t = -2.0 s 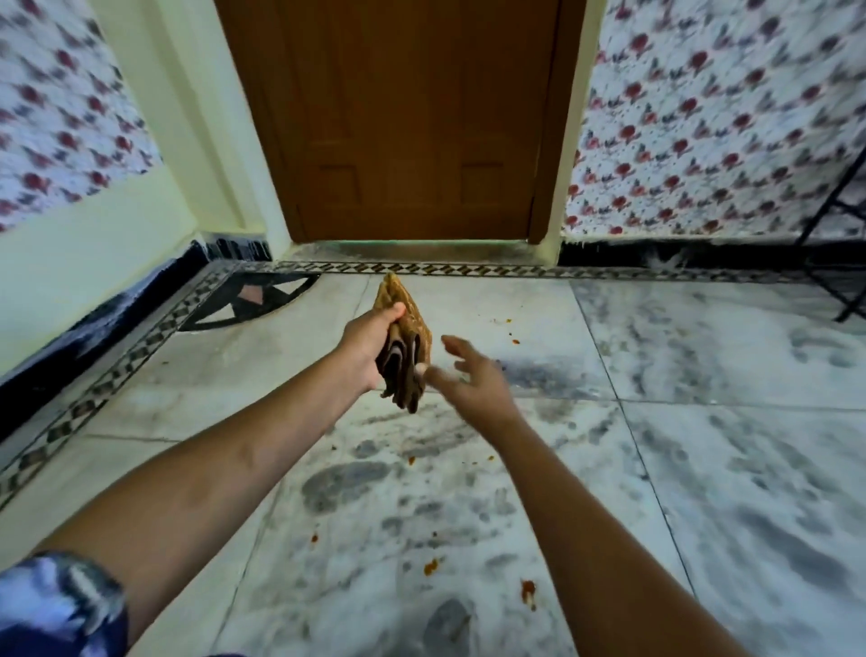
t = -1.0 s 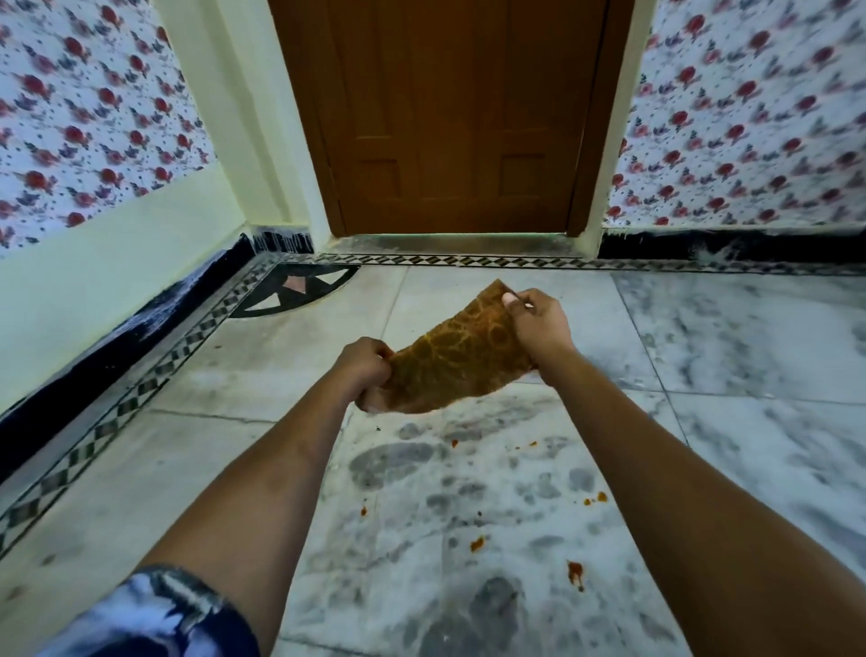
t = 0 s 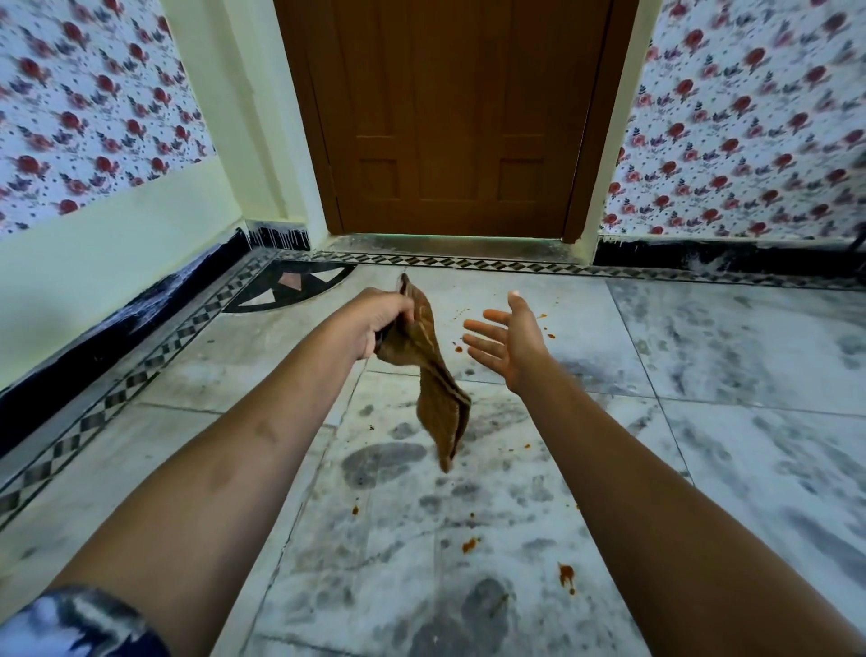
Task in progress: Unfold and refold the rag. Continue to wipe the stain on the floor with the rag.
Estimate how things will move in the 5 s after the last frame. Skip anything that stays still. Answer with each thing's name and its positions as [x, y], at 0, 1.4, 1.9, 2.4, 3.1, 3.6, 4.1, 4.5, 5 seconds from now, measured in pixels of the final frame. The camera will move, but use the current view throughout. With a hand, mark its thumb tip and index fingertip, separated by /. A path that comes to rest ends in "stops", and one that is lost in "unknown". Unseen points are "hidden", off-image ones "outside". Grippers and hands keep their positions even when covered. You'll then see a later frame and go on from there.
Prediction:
brown patterned rag: [426, 366] [429, 350] [418, 334] [416, 327] [482, 344] [450, 367] [399, 345] [397, 316] [410, 320]
left hand: [414, 321]/[419, 321] [408, 312]/[406, 318] [427, 302]/[420, 315] [420, 279]/[428, 303] [455, 324]/[442, 301] [456, 358]/[455, 347] [388, 324]/[393, 330] [392, 300]/[395, 305] [423, 325]/[410, 317]
right hand: [506, 296]/[476, 316] [455, 326]/[454, 320] [433, 329]/[424, 314] [432, 299]/[410, 303] [496, 320]/[503, 332] [489, 335]/[473, 349] [483, 329]/[485, 339] [481, 324]/[496, 319] [484, 336]/[498, 324]

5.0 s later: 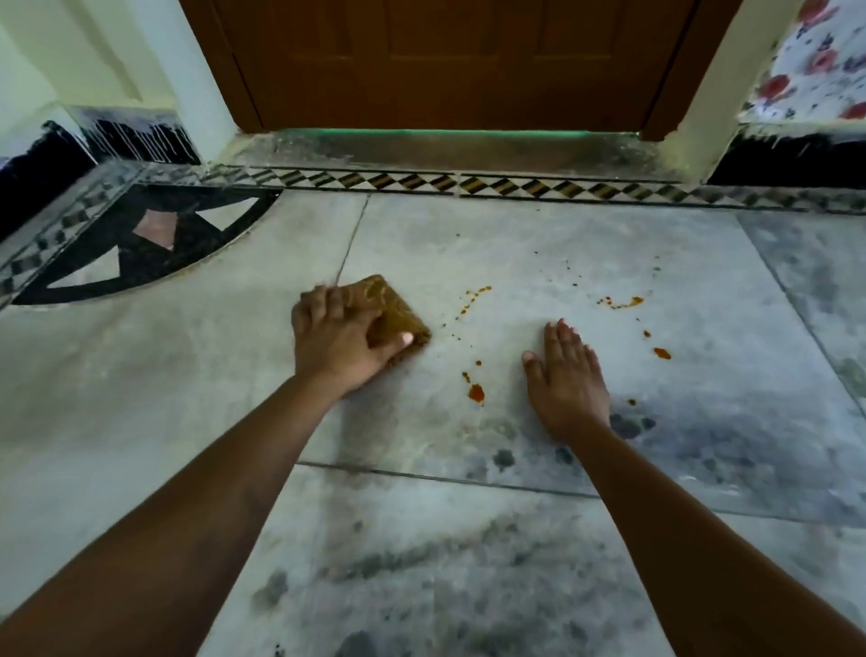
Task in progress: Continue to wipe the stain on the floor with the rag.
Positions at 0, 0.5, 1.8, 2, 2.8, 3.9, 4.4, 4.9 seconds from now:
brown patterned rag: [374, 318] [376, 358] [465, 272] [438, 287] [476, 236] [507, 293] [528, 268] [550, 247]
left hand: [401, 333]/[375, 306] [414, 398]/[397, 339] [505, 296]/[491, 256] [471, 314]/[462, 272] [510, 254]/[494, 224] [535, 307]/[531, 266] [558, 284]/[545, 246] [577, 268]/[569, 233]
right hand: [528, 351]/[554, 318] [528, 354]/[560, 317] [524, 352]/[555, 313] [526, 347]/[557, 309] [525, 349]/[553, 313] [580, 356]/[612, 325] [689, 360]/[741, 336] [693, 364]/[748, 339]

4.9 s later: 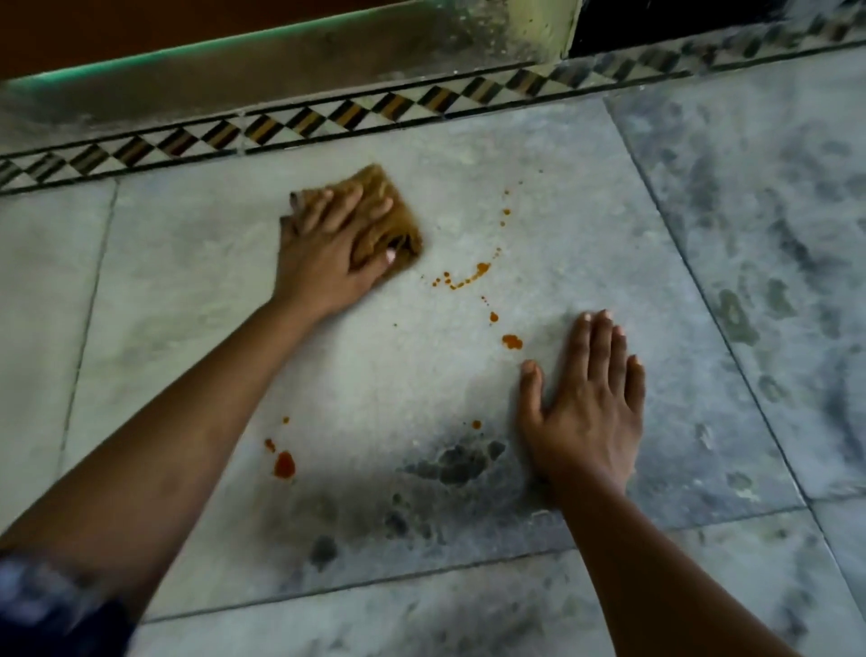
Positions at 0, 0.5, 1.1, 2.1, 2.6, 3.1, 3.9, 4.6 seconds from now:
brown patterned rag: [356, 228] [424, 191] [497, 200] [467, 275] [423, 326] [465, 399] [431, 353] [380, 529]
left hand: [392, 251]/[381, 198] [461, 214]/[450, 163] [521, 226]/[539, 181] [498, 313]/[508, 255] [451, 355]/[464, 297] [504, 426]/[519, 367] [487, 382]/[452, 318] [441, 573]/[421, 493]
right hand: [532, 361]/[594, 309] [532, 367]/[594, 315] [530, 364]/[592, 312] [533, 372]/[592, 318] [536, 369]/[594, 321] [583, 459]/[622, 391] [591, 482]/[630, 411] [474, 514]/[504, 429]

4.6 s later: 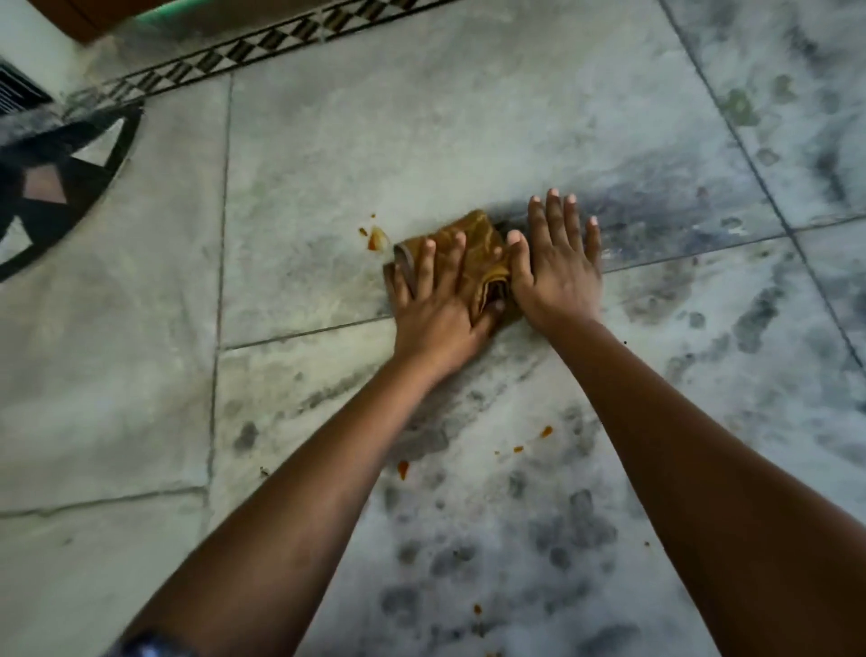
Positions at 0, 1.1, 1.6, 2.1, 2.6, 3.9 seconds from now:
brown patterned rag: [452, 265] [326, 262] [313, 255] [333, 218] [365, 198] [230, 501]
left hand: [497, 299]/[482, 237] [364, 266]/[317, 241] [358, 262]/[313, 234] [377, 230]/[337, 196] [386, 214]/[364, 175] [276, 505]/[251, 458]
right hand: [521, 237]/[544, 195] [507, 244]/[540, 200] [510, 246]/[543, 205] [512, 246]/[543, 203] [510, 247]/[539, 202] [423, 528]/[441, 441]

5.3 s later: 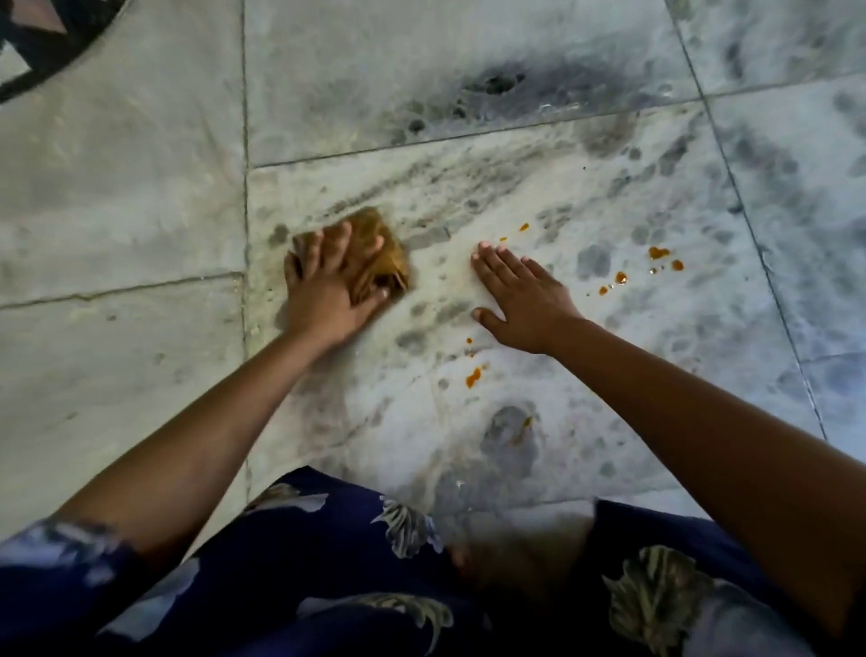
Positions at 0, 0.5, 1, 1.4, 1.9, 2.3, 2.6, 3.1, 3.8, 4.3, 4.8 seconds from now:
brown patterned rag: [355, 260] [396, 279] [448, 256] [509, 216] [535, 197] [520, 154] [585, 249] [597, 296] [570, 250] [595, 247] [600, 254]
left hand: [387, 286]/[374, 237] [431, 311]/[421, 259] [480, 291]/[475, 238] [544, 255]/[546, 204] [573, 228]/[571, 180] [562, 170]/[545, 129] [610, 279]/[615, 233] [624, 341]/[630, 284] [587, 274]/[595, 225] [607, 286]/[625, 229] [603, 298]/[632, 245]
right hand: [473, 303]/[476, 247] [509, 327]/[513, 276] [535, 327]/[527, 275] [567, 320]/[569, 268] [590, 297]/[600, 245] [649, 297]/[678, 245] [691, 311]/[727, 268] [690, 309]/[721, 264] [739, 335]/[771, 292] [733, 333]/[767, 289] [732, 333]/[768, 289]

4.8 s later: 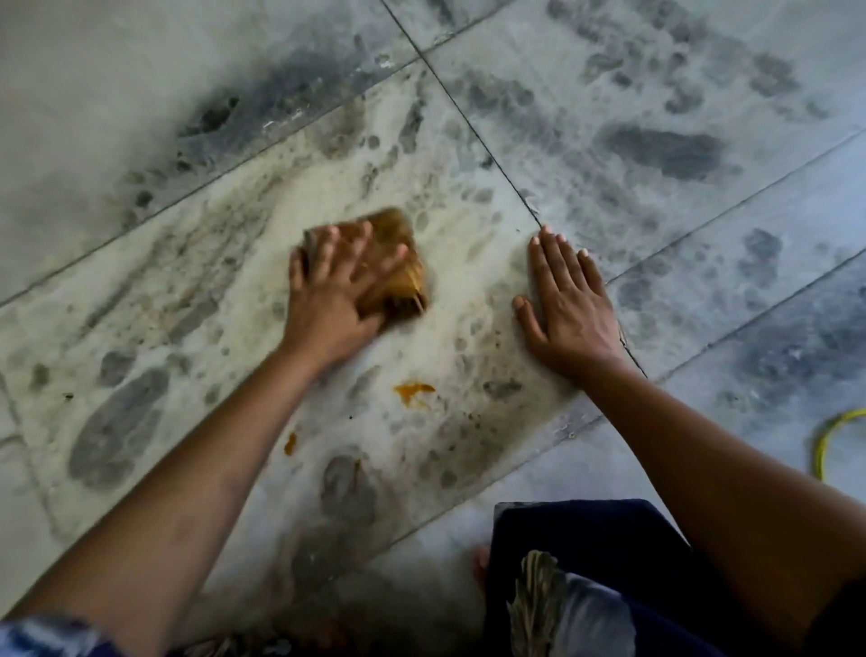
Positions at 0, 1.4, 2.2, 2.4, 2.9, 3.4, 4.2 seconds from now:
brown patterned rag: [367, 268] [384, 352] [439, 412] [341, 405] [324, 420] [255, 453] [321, 465]
left hand: [391, 310]/[395, 244] [436, 368]/[400, 319] [440, 442]/[470, 387] [362, 423]/[347, 358] [375, 435]/[341, 381] [307, 462]/[265, 413] [369, 482]/[336, 422]
right hand: [517, 295]/[536, 235] [504, 315]/[496, 264] [494, 320]/[495, 265] [492, 316]/[493, 261] [481, 319]/[491, 261] [392, 363]/[388, 302] [393, 364]/[386, 304]

